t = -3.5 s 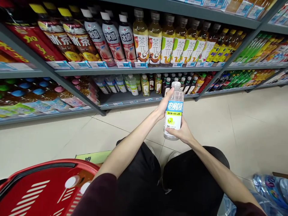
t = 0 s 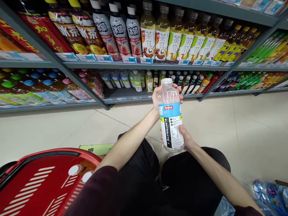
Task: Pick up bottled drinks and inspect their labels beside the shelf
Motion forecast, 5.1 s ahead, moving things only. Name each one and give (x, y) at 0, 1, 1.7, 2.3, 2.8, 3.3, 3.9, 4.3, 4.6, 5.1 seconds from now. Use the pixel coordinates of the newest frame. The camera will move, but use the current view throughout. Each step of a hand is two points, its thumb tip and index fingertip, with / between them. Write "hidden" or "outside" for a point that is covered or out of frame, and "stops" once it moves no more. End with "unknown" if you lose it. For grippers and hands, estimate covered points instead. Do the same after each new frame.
clear electrolyte drink bottle with blue and white label: (171, 116) (178, 109) (178, 119) (178, 118) (177, 117) (178, 117) (183, 124) (177, 115) stops
left hand: (163, 83)/(175, 86) (179, 83)/(181, 86) (171, 87)/(184, 90) (172, 88)/(183, 89) (171, 86)/(182, 88) (189, 96)/(185, 96) (180, 96)/(193, 95) (187, 93)/(182, 92) (184, 91)/(181, 95) (184, 88)/(179, 89)
right hand: (180, 124)/(165, 124) (178, 119)/(178, 115) (193, 122)/(166, 125) (191, 119)/(166, 122) (190, 118)/(166, 122) (169, 124)/(176, 117) (193, 128)/(172, 125) (176, 124)/(173, 116) (175, 128)/(171, 120) (191, 119)/(170, 119)

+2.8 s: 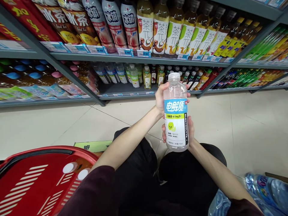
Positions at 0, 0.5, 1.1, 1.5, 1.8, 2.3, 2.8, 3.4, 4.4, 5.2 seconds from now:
clear electrolyte drink bottle with blue and white label: (176, 114) (177, 114) (181, 121) (176, 112) (176, 114) (177, 113) (172, 116) (174, 117) (170, 112) (177, 115)
left hand: (170, 81)/(182, 84) (189, 92)/(184, 92) (180, 92)/(193, 91) (187, 89)/(181, 88) (183, 87)/(180, 91) (184, 83)/(178, 84) (177, 90)/(173, 93) (177, 93)/(175, 100) (178, 90)/(176, 92) (184, 110)/(178, 104)
right hand: (189, 115)/(164, 118) (167, 121)/(174, 114) (192, 125)/(171, 121) (175, 121)/(172, 112) (173, 125)/(169, 117) (190, 116)/(168, 115) (177, 111)/(165, 115) (179, 109)/(167, 113) (162, 126)/(175, 109) (169, 126)/(179, 111)

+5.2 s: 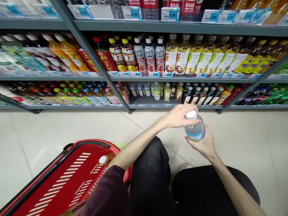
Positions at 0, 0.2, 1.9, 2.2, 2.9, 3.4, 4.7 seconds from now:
clear electrolyte drink bottle with blue and white label: (194, 127) (189, 130) (132, 92) stops
yellow tea bottle with white cap and green neck band: (109, 158) (109, 158) (109, 158) (109, 158) (109, 158) (109, 158) (105, 163)
left hand: (202, 122)/(196, 117) (195, 122)/(188, 119) (130, 86)/(128, 85) (129, 86)/(127, 85) (141, 116)/(138, 118) (105, 141)/(108, 145) (106, 166)/(109, 160)
right hand: (186, 137)/(197, 124) (183, 140)/(191, 126) unknown

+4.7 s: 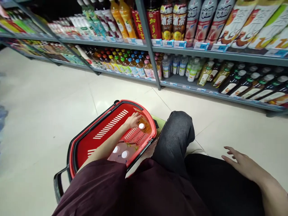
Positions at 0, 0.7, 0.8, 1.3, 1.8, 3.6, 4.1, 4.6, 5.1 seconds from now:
yellow tea bottle with white cap and green neck band: (139, 120) (125, 103) (131, 90) (247, 99) (263, 109) (239, 107) (237, 110) (230, 110) (231, 111)
left hand: (139, 122)/(141, 119) (119, 94)/(118, 93) (122, 76)/(120, 74) outside (261, 93)/(268, 118) unknown
right hand: (223, 154)/(224, 150) (220, 150)/(218, 142) (218, 139)/(218, 127) (219, 118)/(234, 105) (286, 120)/(247, 107) (253, 116)/(224, 111) (256, 118)/(220, 111) (239, 120)/(222, 117) (241, 121)/(223, 118)

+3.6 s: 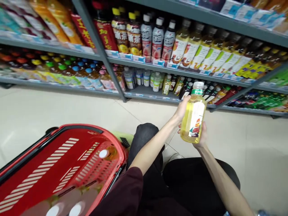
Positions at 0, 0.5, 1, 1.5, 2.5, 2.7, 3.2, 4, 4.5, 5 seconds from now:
yellow tea bottle with white cap and green neck band: (194, 115) (193, 118) (189, 118) (190, 119) (197, 134) (195, 140) (193, 135) (193, 117) (191, 120) (189, 115)
right hand: (203, 121)/(185, 120) (204, 122)/(183, 121) (196, 125)/(185, 125) (197, 126)/(185, 126) (189, 134)/(187, 150) (181, 151)/(179, 161) (181, 139)/(177, 151) (196, 127)/(191, 125) (197, 124)/(189, 127) (188, 129)/(200, 119)

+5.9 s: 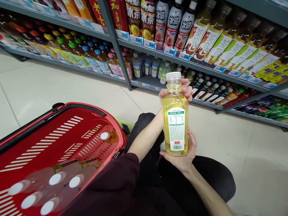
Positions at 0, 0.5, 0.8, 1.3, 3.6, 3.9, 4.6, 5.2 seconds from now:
yellow tea bottle with white cap and green neck band: (176, 118) (185, 119) (199, 137) (179, 123) (189, 84) (188, 87) stops
left hand: (168, 76)/(184, 78) (200, 104)/(205, 98) (211, 87)/(219, 91) (201, 94)/(191, 98) (191, 85)/(187, 79) (173, 96)/(172, 94) (57, 140)/(67, 134) (104, 145)/(113, 138)
right hand: (161, 152)/(190, 131) (172, 140)/(185, 125) (204, 142)/(173, 135) (189, 133)/(174, 129) unknown

